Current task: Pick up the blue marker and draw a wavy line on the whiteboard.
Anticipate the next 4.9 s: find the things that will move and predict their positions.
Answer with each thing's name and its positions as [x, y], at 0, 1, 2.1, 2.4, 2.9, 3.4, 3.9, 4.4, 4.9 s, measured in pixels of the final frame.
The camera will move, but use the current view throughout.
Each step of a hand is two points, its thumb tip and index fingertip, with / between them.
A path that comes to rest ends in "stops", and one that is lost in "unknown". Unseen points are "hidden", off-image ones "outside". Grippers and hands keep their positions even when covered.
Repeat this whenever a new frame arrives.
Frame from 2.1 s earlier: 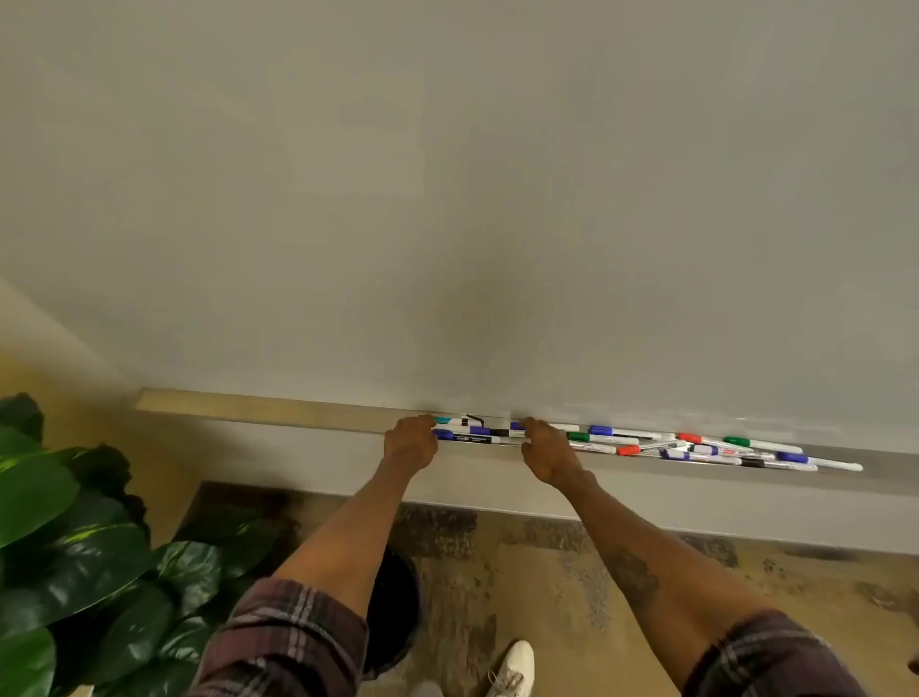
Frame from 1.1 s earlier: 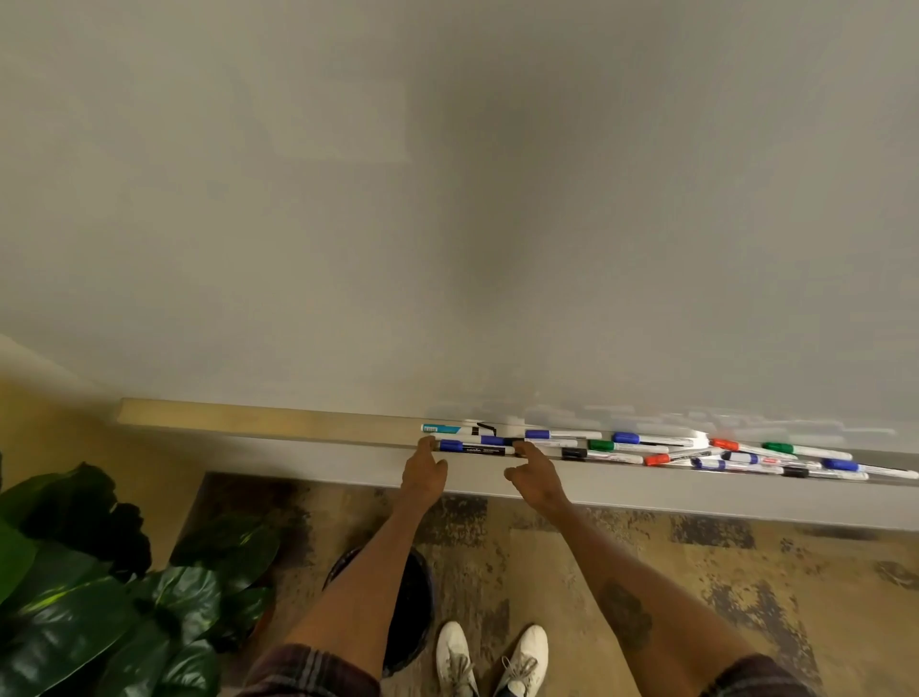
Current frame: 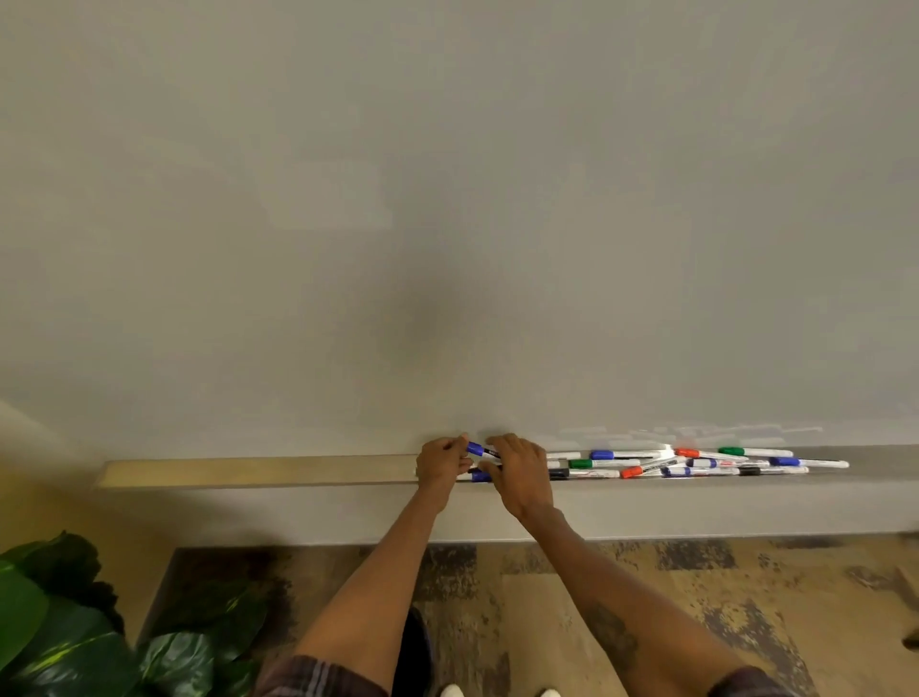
white marker with blue cap and printed label: [490, 456] [621, 328] [731, 4] outside outside outside outside outside outside
left hand: [467, 432]/[470, 446] [609, 293]/[629, 286] outside outside outside outside outside outside outside
right hand: [487, 458]/[489, 445] [612, 316]/[599, 316] outside/[697, 33] outside outside outside outside outside outside

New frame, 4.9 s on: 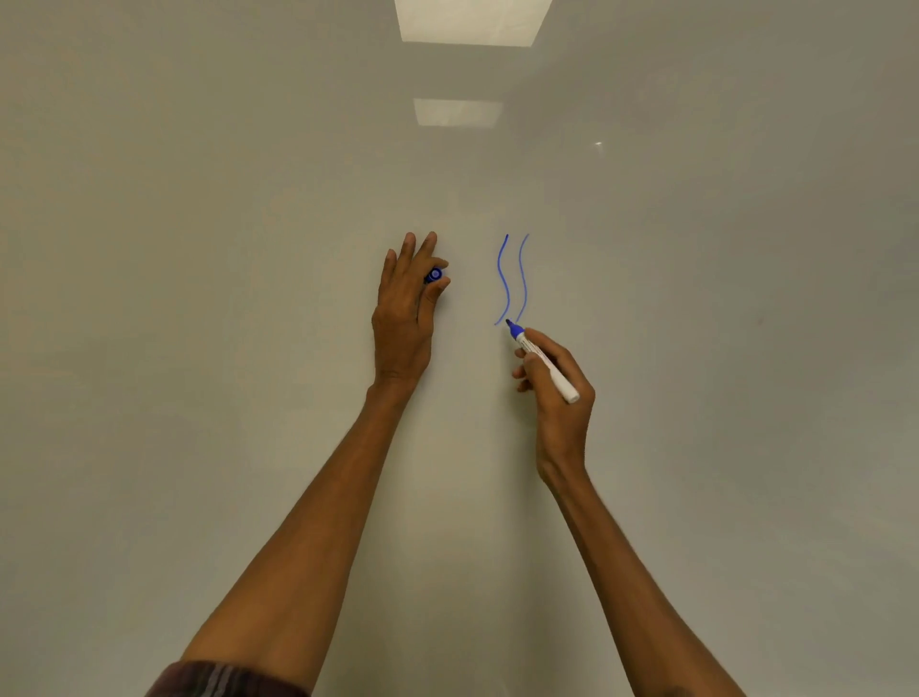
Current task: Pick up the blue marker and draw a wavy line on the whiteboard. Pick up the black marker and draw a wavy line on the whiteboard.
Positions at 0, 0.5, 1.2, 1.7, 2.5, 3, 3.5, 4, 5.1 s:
white marker with blue cap and printed label: [544, 362] [507, 371] [491, 395] [459, 402] [297, 508] [245, 646] outside outside outside
left hand: [438, 276]/[428, 246] [427, 330]/[432, 315] [417, 361]/[426, 350] [393, 375]/[405, 359] [236, 491]/[239, 484] [183, 641]/[200, 631] outside outside outside
right hand: [533, 361]/[528, 338] [505, 367]/[487, 357] [485, 391]/[470, 382] [451, 401]/[439, 388] [313, 531]/[314, 518] [276, 666]/[272, 656] outside outside outside

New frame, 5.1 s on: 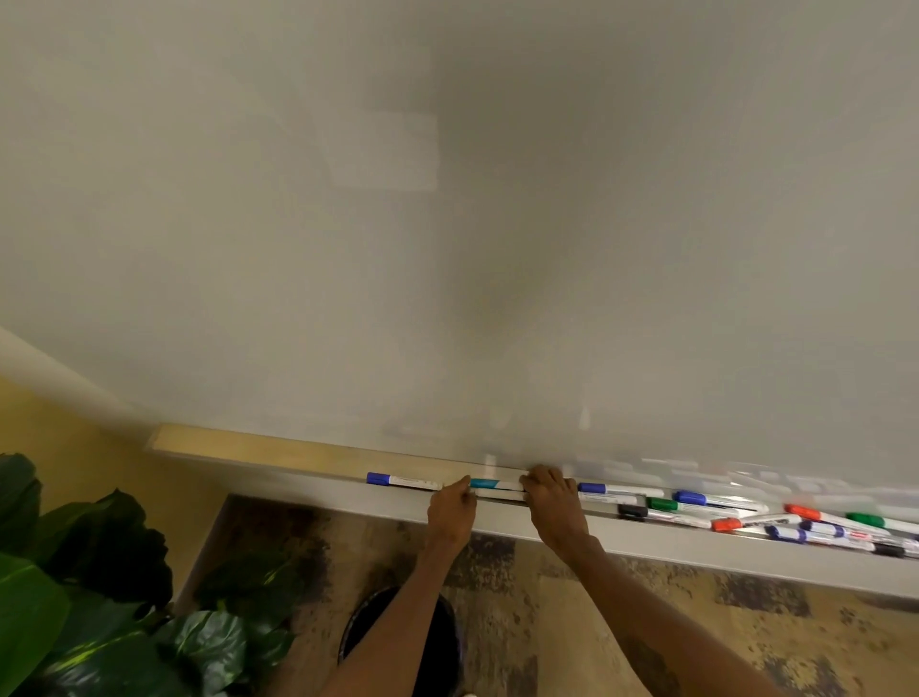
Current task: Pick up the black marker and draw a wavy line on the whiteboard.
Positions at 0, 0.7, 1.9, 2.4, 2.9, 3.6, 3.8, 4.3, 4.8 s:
black marker with teal and white barrel: [503, 484] [543, 472] [765, 391] outside outside hidden hidden hidden hidden
left hand: [472, 490]/[464, 476] [507, 481]/[509, 474] [732, 365]/[719, 335] [912, 285]/outside outside outside outside unknown
right hand: [530, 511]/[526, 493] [564, 494]/[556, 474] [751, 406]/[752, 365] [914, 326]/[877, 279] outside unknown

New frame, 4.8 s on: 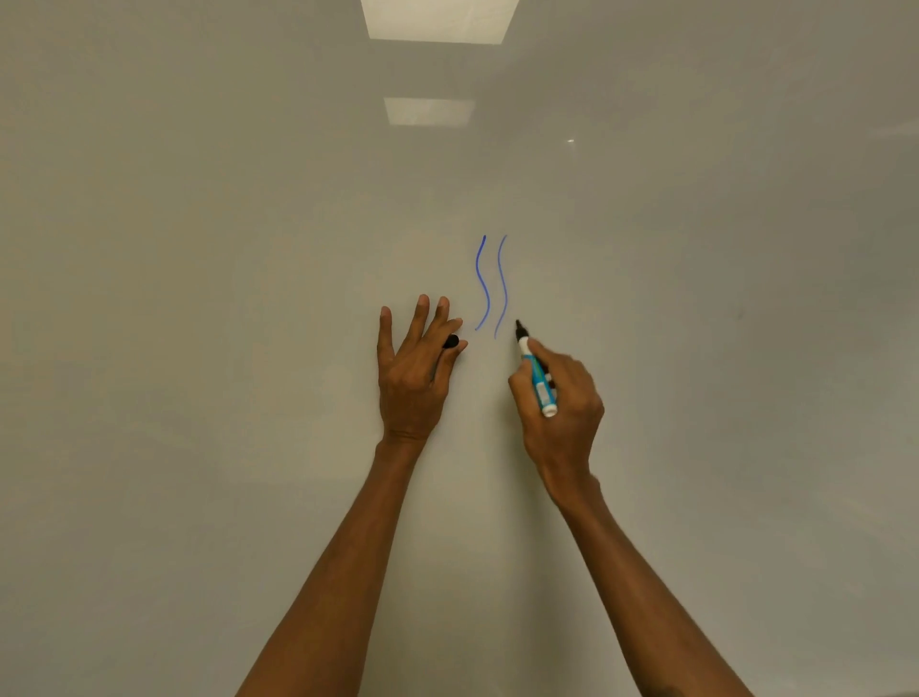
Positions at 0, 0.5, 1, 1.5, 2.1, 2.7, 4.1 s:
black marker with teal and white barrel: [536, 371] [555, 346] [520, 405] [506, 421] [475, 435] [461, 446] outside
left hand: [454, 340]/[446, 315] [451, 338]/[443, 317] [424, 343]/[426, 338] [425, 375]/[428, 356] [401, 406]/[411, 391] [391, 418]/[399, 402] outside
right hand: [527, 365]/[534, 343] [546, 345]/[551, 321] [518, 403]/[501, 387] [509, 412]/[484, 398] [476, 436]/[464, 421] [459, 444]/[445, 428] outside

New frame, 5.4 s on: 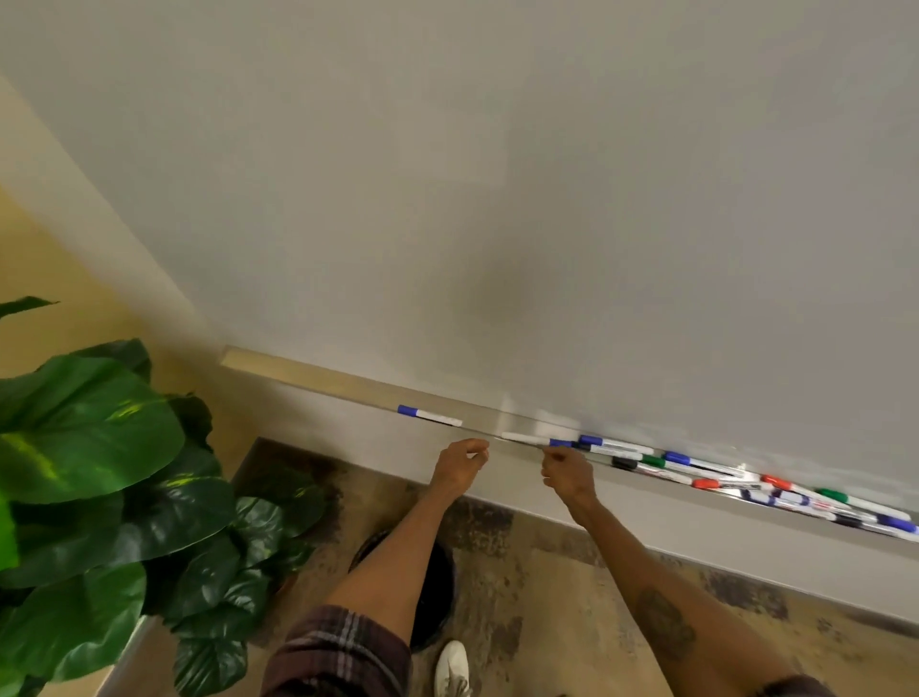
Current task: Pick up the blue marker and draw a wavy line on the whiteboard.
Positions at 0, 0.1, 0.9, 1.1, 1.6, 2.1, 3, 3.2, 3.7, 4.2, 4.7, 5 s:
white marker with blue cap: [536, 440] [536, 440] [536, 440] [538, 428] [584, 395] [644, 337] [831, 218] outside outside outside outside outside
left hand: [488, 454]/[488, 445] [502, 449]/[498, 434] [513, 438]/[507, 426] [513, 434]/[514, 424] [583, 423]/[590, 417] [643, 321]/[659, 314] [797, 140]/[799, 132] [907, 2]/outside outside outside outside outside
right hand: [550, 464]/[543, 459] [566, 463]/[564, 452] [570, 444]/[569, 438] [565, 432]/[570, 421] [605, 379]/[597, 365] [652, 343]/[634, 337] [867, 210]/[899, 150] outside outside outside outside outside

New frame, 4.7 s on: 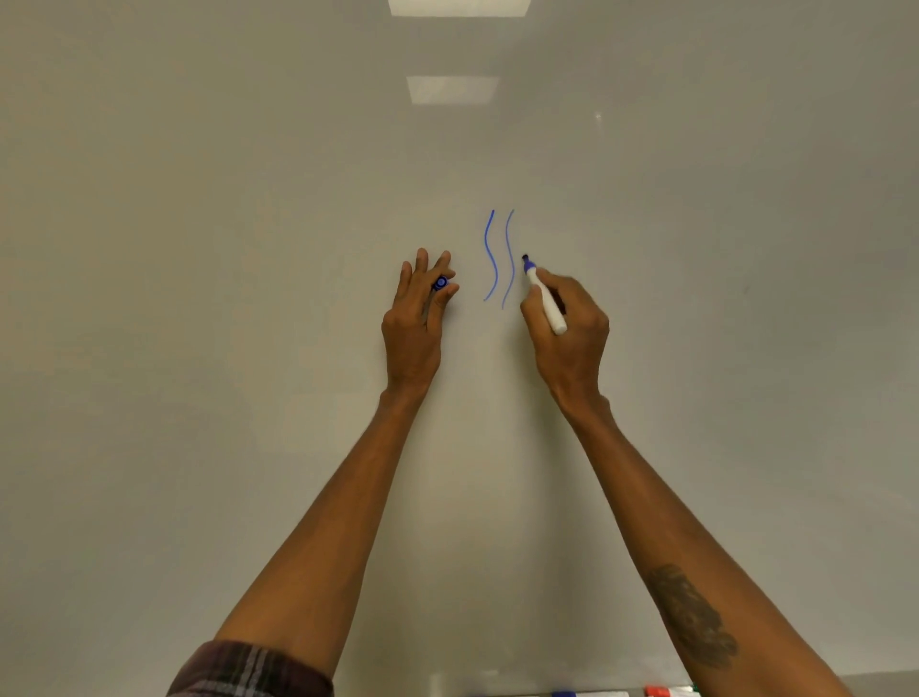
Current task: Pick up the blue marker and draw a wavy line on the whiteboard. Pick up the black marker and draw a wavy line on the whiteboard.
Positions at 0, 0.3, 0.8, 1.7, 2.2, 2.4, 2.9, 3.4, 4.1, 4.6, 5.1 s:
white marker with blue cap: [546, 297] [559, 322] [552, 350] [496, 372] [489, 379] [486, 380] [458, 409] [364, 553] outside outside outside
left hand: [452, 288]/[444, 266] [452, 286]/[447, 269] [452, 289]/[443, 264] [434, 354]/[435, 342] [431, 362]/[434, 351] [429, 365]/[432, 354] [398, 401]/[402, 388] [312, 542]/[337, 535] outside outside outside
right hand: [537, 295]/[539, 280] [551, 309]/[550, 295] [542, 346]/[537, 335] [496, 371]/[482, 359] [488, 378]/[479, 371] [485, 379]/[475, 372] [451, 411]/[441, 405] [381, 555]/[366, 548] outside outside outside

